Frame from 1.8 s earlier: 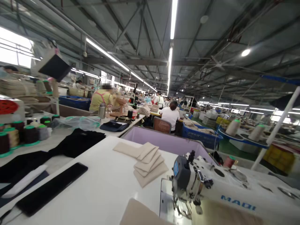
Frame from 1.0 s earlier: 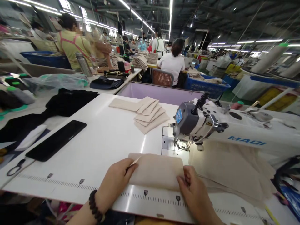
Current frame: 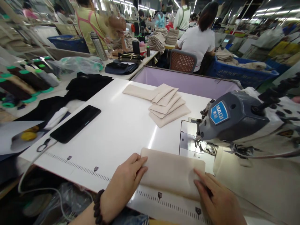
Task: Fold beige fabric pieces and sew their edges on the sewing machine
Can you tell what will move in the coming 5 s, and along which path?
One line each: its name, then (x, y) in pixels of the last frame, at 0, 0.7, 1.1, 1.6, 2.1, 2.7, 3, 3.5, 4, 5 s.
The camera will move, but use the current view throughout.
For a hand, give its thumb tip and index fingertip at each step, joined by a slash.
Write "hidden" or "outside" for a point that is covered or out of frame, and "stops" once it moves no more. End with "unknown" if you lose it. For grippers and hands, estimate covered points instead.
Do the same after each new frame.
beige fabric piece: (172, 173) (172, 173) (169, 171) (169, 171) (175, 173) (171, 170) (162, 170) (186, 151) (188, 143) (186, 135)
left hand: (144, 166)/(149, 161) (144, 166)/(148, 161) (146, 163)/(148, 158) (147, 164)/(147, 158) (150, 168)/(161, 162) (172, 182)/(169, 156) (150, 179)/(146, 154) (185, 156)/(185, 141) (193, 152)/(193, 142) (193, 145)/(191, 141)
right hand: (198, 182)/(194, 170) (196, 183)/(194, 172) (200, 180)/(193, 172) (201, 180)/(192, 170) (200, 177)/(192, 166) (180, 181)/(172, 163) (177, 182)/(173, 163) (206, 171)/(195, 164) (207, 165)/(199, 159) (209, 162)/(199, 153)

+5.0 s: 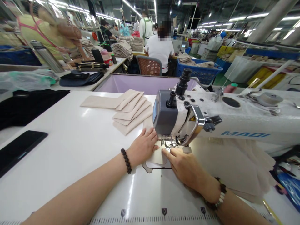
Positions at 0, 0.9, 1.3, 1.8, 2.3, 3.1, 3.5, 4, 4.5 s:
beige fabric piece: (151, 137) (148, 128) (147, 127) (142, 129) (127, 158) (133, 140) (131, 136) (129, 127) (132, 111)
left hand: (158, 146)/(158, 142) (160, 148)/(160, 151) (159, 147)/(159, 148) (160, 155)/(157, 152) (160, 171)/(157, 174) (158, 151)/(161, 151) (158, 147)/(162, 145) (143, 129)/(151, 125) (123, 111)/(132, 102)
right hand: (172, 158)/(164, 152) (172, 157)/(163, 148) (173, 157)/(164, 149) (172, 158)/(164, 151) (172, 170)/(167, 170) (172, 159)/(164, 151) (173, 159)/(164, 152) unknown

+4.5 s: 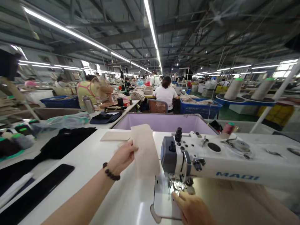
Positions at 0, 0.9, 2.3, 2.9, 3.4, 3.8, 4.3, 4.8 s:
beige fabric piece: (145, 150) (162, 181) (159, 173) (157, 162) (156, 159) (141, 193) (143, 191) (144, 175)
left hand: (139, 150)/(146, 142) (167, 200)/(168, 186) (169, 207)/(168, 211) (168, 190)/(169, 191) (168, 190)/(168, 190) outside/(168, 217) (169, 216)/(168, 220) (168, 193)/(170, 194)
right hand: (187, 209)/(174, 200) (181, 212)/(177, 210) (181, 212)/(175, 209) (182, 204)/(173, 194) (183, 205)/(174, 194) (183, 216)/(176, 213) (182, 218)/(175, 215) (182, 205)/(172, 193)

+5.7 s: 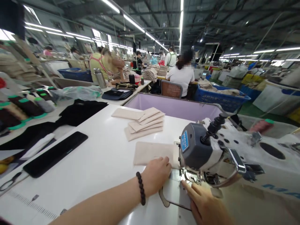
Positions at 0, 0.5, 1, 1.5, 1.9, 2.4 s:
beige fabric piece: (155, 153) (155, 137) stops
beige fabric piece: (262, 209) (262, 209) (271, 221) outside outside outside
left hand: (167, 168)/(168, 168) (160, 160)/(168, 155) (159, 161)/(169, 159) outside outside outside

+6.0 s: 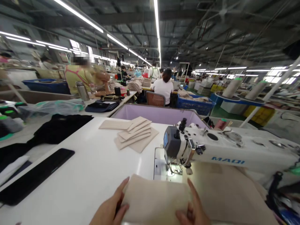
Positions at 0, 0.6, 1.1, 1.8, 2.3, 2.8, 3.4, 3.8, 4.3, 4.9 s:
beige fabric piece: (157, 200) (153, 207) (151, 208) (152, 208) (149, 205) (148, 205) (150, 206) (151, 203) (143, 205) (160, 175)
left hand: (123, 203)/(128, 179) (123, 207)/(129, 209) (122, 206)/(130, 202) (124, 202)/(130, 197) (127, 200)/(129, 195) (129, 199)/(129, 194) (130, 198)/(129, 192) (145, 206)/(151, 191) (135, 209)/(129, 181) (162, 182)/(160, 166)
right hand: (183, 208)/(181, 184) (178, 213)/(174, 200) (177, 214)/(175, 204) (176, 214)/(174, 205) (176, 210)/(173, 206) (178, 210)/(173, 206) (179, 207)/(174, 202) (157, 217)/(154, 197) (156, 223)/(151, 196) (176, 190)/(169, 188)

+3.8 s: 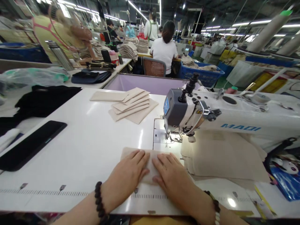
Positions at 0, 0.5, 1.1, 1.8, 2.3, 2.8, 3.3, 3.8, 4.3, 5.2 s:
beige fabric piece: (150, 165) (142, 167) (158, 142) (159, 133) (159, 132) (158, 129) (155, 120) (155, 118) (154, 116) (152, 117)
left hand: (144, 167)/(150, 156) (134, 169)/(127, 148) (160, 148)/(159, 134) (165, 144)/(164, 137) (166, 143)/(165, 137) (165, 153)/(164, 155) (165, 142)/(165, 145) (166, 140)/(166, 141) stops
right hand: (156, 175)/(152, 161) (155, 179)/(149, 160) (174, 155)/(167, 153) (177, 150)/(170, 148) (177, 149)/(170, 147) (176, 155)/(172, 155) (177, 148)/(169, 141) (178, 148)/(170, 142) (183, 134)/(185, 145) (189, 130)/(187, 139)

